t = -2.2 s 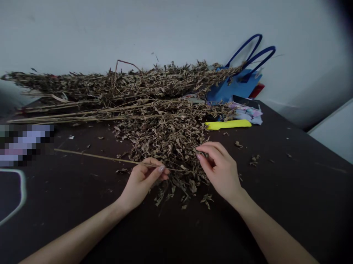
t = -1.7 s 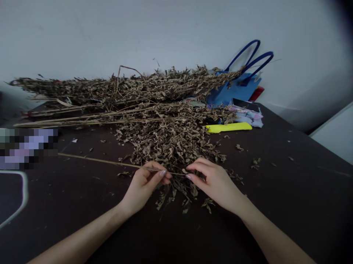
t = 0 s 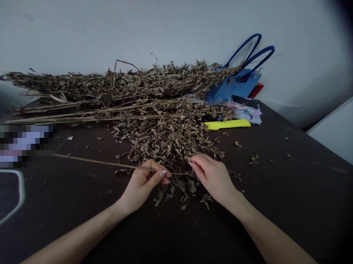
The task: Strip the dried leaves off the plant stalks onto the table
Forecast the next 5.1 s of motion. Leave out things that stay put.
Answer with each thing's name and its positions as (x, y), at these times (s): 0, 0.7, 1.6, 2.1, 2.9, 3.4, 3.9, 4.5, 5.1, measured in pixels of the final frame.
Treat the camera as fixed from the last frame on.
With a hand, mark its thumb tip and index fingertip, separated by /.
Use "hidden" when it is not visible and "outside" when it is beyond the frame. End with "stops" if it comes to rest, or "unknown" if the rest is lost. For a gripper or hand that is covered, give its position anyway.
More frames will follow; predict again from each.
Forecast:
thin dried plant stalk: (121, 165) (121, 162) (117, 157) (117, 155) (117, 152) (118, 151) stops
left hand: (166, 171)/(168, 177) (162, 165)/(163, 170) (151, 155)/(151, 159) (150, 154)/(147, 157) (144, 150)/(141, 154) (143, 149)/(142, 153) (145, 150)/(143, 154) (144, 149)/(141, 153) (146, 151)/(143, 156)
right hand: (193, 163)/(190, 165) (216, 149)/(208, 143) (180, 239)/(161, 226) (195, 204)/(191, 206) (209, 146)/(200, 141) (210, 146)/(202, 144) (211, 147)/(202, 146) (212, 144)/(207, 145) (203, 151)/(195, 146)

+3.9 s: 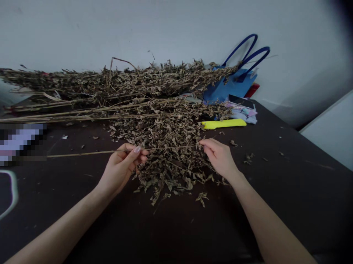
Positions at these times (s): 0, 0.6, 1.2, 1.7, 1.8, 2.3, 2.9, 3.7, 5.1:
left hand: (141, 149)/(139, 153) (140, 148)/(137, 152) (142, 151)/(139, 155) (140, 149)/(138, 154) (140, 149)/(138, 154) (144, 151)/(141, 156) (143, 152)/(143, 156) (144, 151)/(142, 155) (151, 157)/(153, 162)
right hand: (207, 146)/(198, 145) (208, 143)/(203, 144) (199, 150)/(191, 145) (196, 153)/(188, 150) (196, 153)/(189, 150) (198, 152)/(191, 150) (198, 154)/(189, 152) (200, 150)/(193, 146) (191, 159)/(185, 153)

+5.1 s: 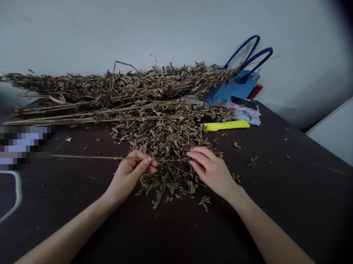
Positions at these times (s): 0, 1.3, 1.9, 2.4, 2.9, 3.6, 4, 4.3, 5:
thin dried plant stalk: (119, 158) (119, 160) (119, 159) (120, 163) (120, 166) (119, 163) (118, 158) (118, 161) (119, 163)
left hand: (152, 160)/(154, 165) (154, 162)/(156, 167) (153, 161)/(154, 165) (161, 169)/(163, 174) (163, 172)/(165, 179) (163, 172)/(165, 178) (156, 163)/(155, 162) (156, 164)/(157, 168) (157, 166)/(158, 168)
right hand: (193, 162)/(187, 155) (194, 162)/(185, 156) (195, 162)/(187, 156) (183, 175)/(179, 169) (182, 176)/(179, 178) (183, 177)/(176, 175) (187, 171)/(182, 170) (185, 172)/(181, 166) (185, 173)/(182, 169)

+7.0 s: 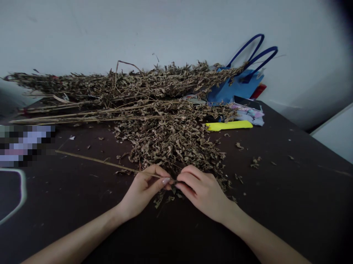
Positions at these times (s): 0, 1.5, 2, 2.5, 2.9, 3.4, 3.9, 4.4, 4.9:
thin dried plant stalk: (123, 168) (123, 168) (123, 165) (123, 164) (122, 159) (121, 157) (121, 155) stops
left hand: (168, 178)/(171, 182) (167, 176)/(172, 183) (168, 178)/(171, 186) (168, 178)/(172, 188) (161, 166)/(164, 171) (155, 160)/(157, 163) (153, 157)/(154, 159) (152, 155)/(151, 158) (150, 154)/(149, 157)
right hand: (179, 184)/(178, 183) (184, 178)/(179, 180) (181, 184)/(177, 184) (184, 178)/(181, 180) (199, 162)/(192, 161) (206, 157)/(199, 156) (210, 154)/(204, 153) (213, 154)/(207, 152) (201, 165)/(197, 163)

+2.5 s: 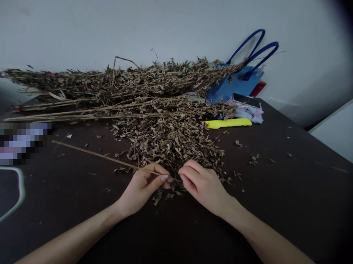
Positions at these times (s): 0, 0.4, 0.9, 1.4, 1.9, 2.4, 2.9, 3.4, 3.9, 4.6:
thin dried plant stalk: (121, 162) (119, 157) (119, 154) (119, 153) (118, 152) (118, 151) (118, 151) (119, 155) stops
left hand: (167, 176)/(171, 186) (160, 164)/(163, 168) (154, 158)/(156, 161) (151, 155)/(153, 156) (150, 153)/(150, 155) (148, 151)/(148, 155) (152, 155)/(149, 153) (162, 166)/(160, 165) (160, 165)/(160, 168) (156, 160)/(154, 163)
right hand: (183, 175)/(179, 177) (198, 159)/(191, 159) (205, 154)/(198, 153) (209, 151)/(202, 150) (212, 151)/(206, 149) (200, 162)/(196, 161) (198, 165)/(196, 168) (188, 174)/(187, 177) (191, 170)/(185, 171) (199, 156)/(194, 156)

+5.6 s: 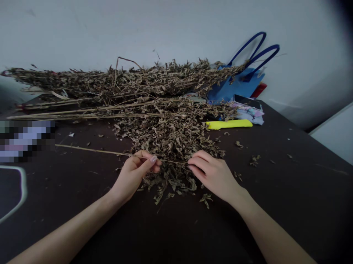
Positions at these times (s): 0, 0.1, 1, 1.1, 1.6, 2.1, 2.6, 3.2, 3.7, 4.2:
thin dried plant stalk: (121, 154) (121, 154) (121, 158) (122, 160) (122, 163) (122, 163) (121, 161) (122, 163) (120, 156) (121, 157)
left hand: (157, 158)/(156, 162) (158, 159)/(156, 163) (159, 163)/(160, 167) (161, 165)/(162, 170) (163, 170)/(164, 177) (165, 171)/(164, 180) (161, 166)/(162, 173) (164, 171)/(163, 179) (157, 160)/(157, 166) (158, 163)/(157, 168)
right hand: (193, 165)/(189, 165) (193, 165)/(189, 166) (195, 165)/(187, 163) (196, 164)/(187, 162) (198, 165)/(187, 164) (198, 165)/(186, 167) (196, 162)/(186, 158) (196, 164)/(188, 171) (195, 162)/(186, 159) (193, 164)/(185, 159)

